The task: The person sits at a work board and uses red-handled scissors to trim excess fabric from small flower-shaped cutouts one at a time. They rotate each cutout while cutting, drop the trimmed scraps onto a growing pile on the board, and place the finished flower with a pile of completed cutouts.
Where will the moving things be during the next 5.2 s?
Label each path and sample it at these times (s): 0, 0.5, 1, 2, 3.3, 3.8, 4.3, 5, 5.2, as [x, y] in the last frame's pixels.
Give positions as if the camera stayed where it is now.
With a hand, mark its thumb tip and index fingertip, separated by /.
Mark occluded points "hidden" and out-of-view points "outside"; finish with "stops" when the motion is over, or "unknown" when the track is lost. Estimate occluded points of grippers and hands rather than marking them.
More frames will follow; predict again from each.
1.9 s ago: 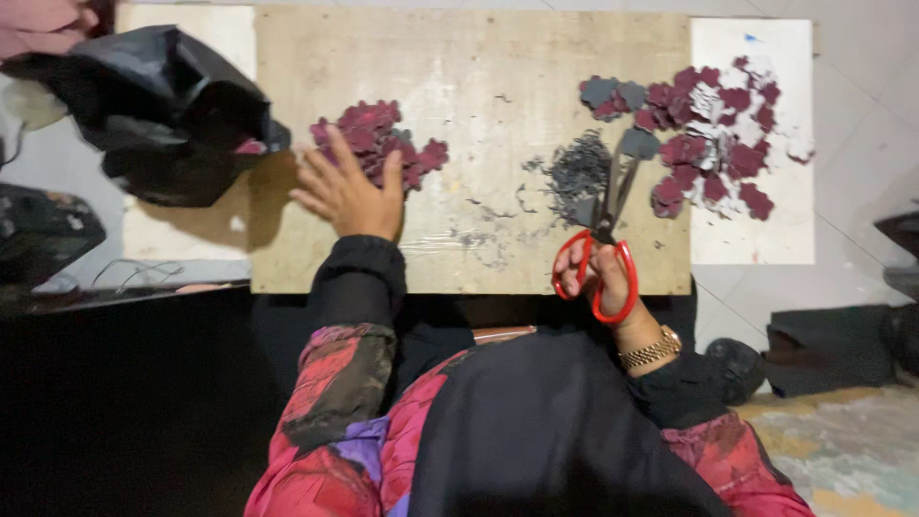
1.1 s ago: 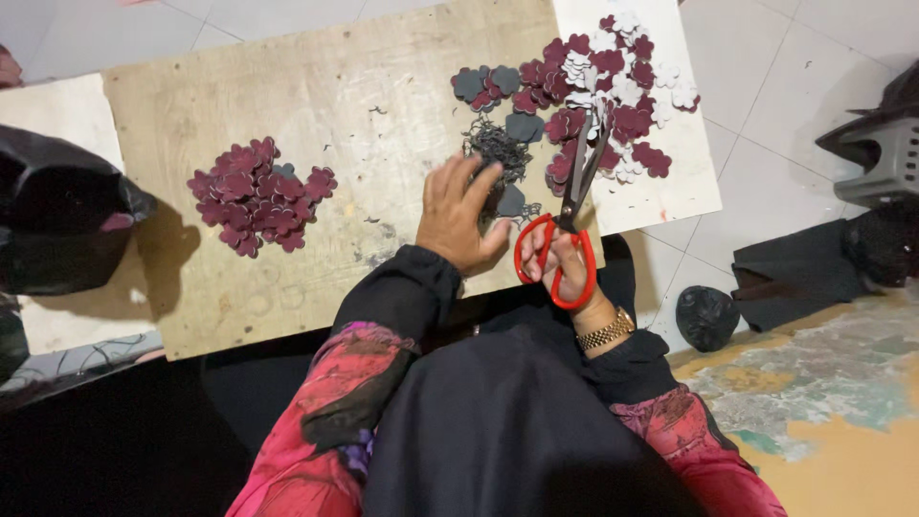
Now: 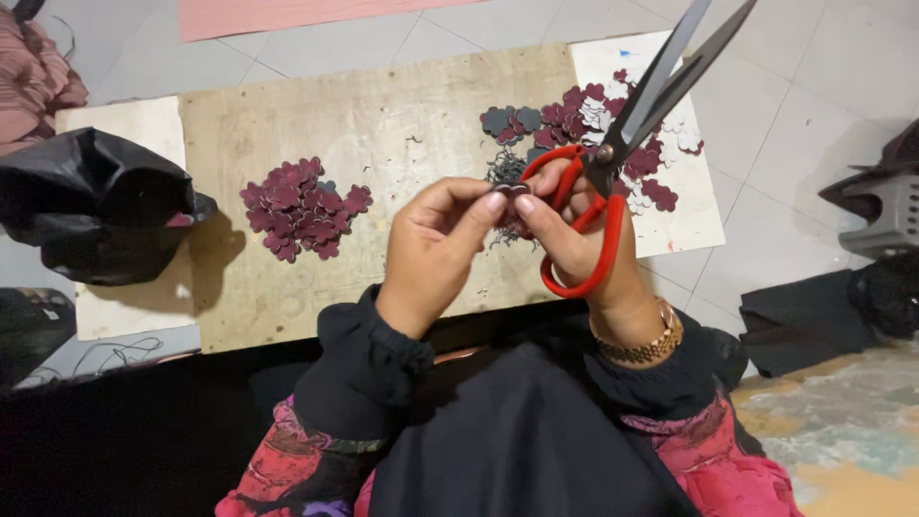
red-handled scissors: [602, 164] [524, 257] [562, 219] [505, 288] [507, 288] [510, 300] [516, 289] [509, 287] [504, 286]
maroon flower cutout with gray back: [511, 194] [470, 212] [493, 239] [474, 235] [466, 238] [475, 261] [490, 262] stops
left hand: [496, 199]/[501, 193] [459, 225]/[457, 206] [462, 246]/[477, 230] [469, 245]/[463, 240] [464, 246]/[449, 224] [473, 263]/[469, 250] [489, 264]/[486, 248] [484, 259]/[477, 268] [481, 259]/[478, 258]
right hand: [528, 205]/[541, 189] [489, 301]/[483, 268] [510, 241]/[505, 253] [496, 337]/[474, 295] [509, 331]/[510, 324] [522, 346]/[478, 306] [533, 334]/[504, 322] [513, 333]/[488, 314] [512, 333]/[495, 320]

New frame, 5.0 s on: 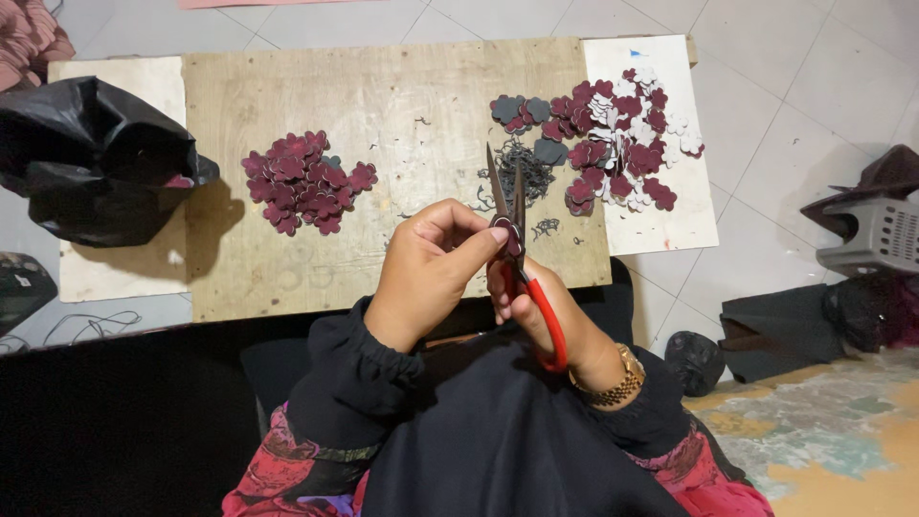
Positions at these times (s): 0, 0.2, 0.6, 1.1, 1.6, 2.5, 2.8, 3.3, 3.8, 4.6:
maroon flower cutout with gray back: [504, 237] [498, 236] [495, 233] [484, 231] [467, 225] [469, 220] [472, 222] [471, 218] [466, 218] [479, 227]
left hand: [496, 233]/[488, 242] [493, 234]/[489, 233] [489, 229]/[490, 223] [479, 222]/[480, 220] [476, 220]/[475, 211] [473, 223]/[460, 195] [475, 227]/[460, 201] [471, 224]/[463, 208] [463, 223]/[445, 192] [476, 233]/[457, 202]
right hand: [523, 305]/[494, 292] [522, 305]/[501, 297] [525, 302]/[508, 297] [524, 304]/[515, 302] [517, 301]/[515, 305] [513, 305]/[500, 300] [514, 306]/[502, 299] [515, 306]/[504, 303] [512, 306]/[505, 306] [520, 318]/[491, 296]

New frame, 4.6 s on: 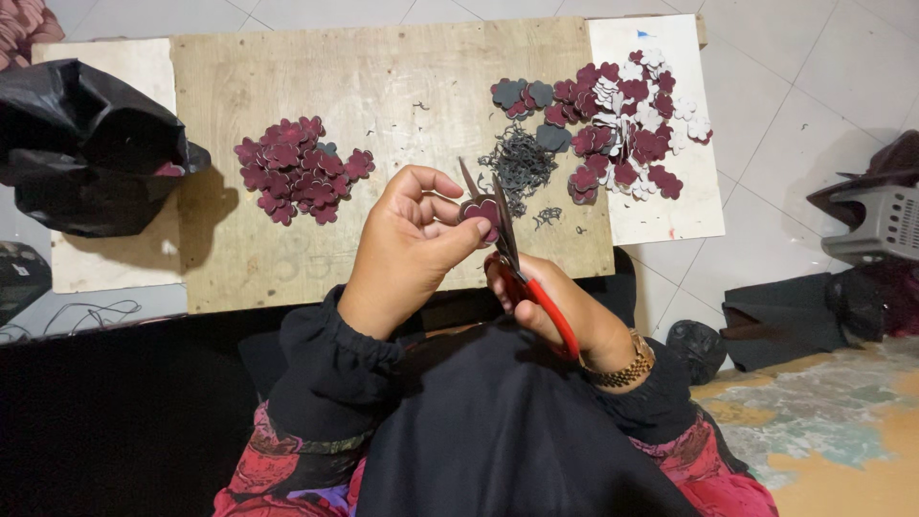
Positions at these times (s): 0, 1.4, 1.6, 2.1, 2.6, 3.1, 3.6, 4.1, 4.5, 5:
maroon flower cutout with gray back: [481, 218] [482, 223] [483, 222] [495, 233] [508, 237] [508, 236] [502, 233] [486, 232] [481, 229] [475, 212]
left hand: [479, 225]/[458, 192] [479, 227]/[469, 214] [476, 225]/[466, 212] [487, 229]/[486, 224] [502, 240]/[500, 230] [501, 234]/[498, 236] [493, 228]/[491, 225] [483, 221]/[481, 218] [477, 221]/[476, 218] [477, 212]/[474, 203]

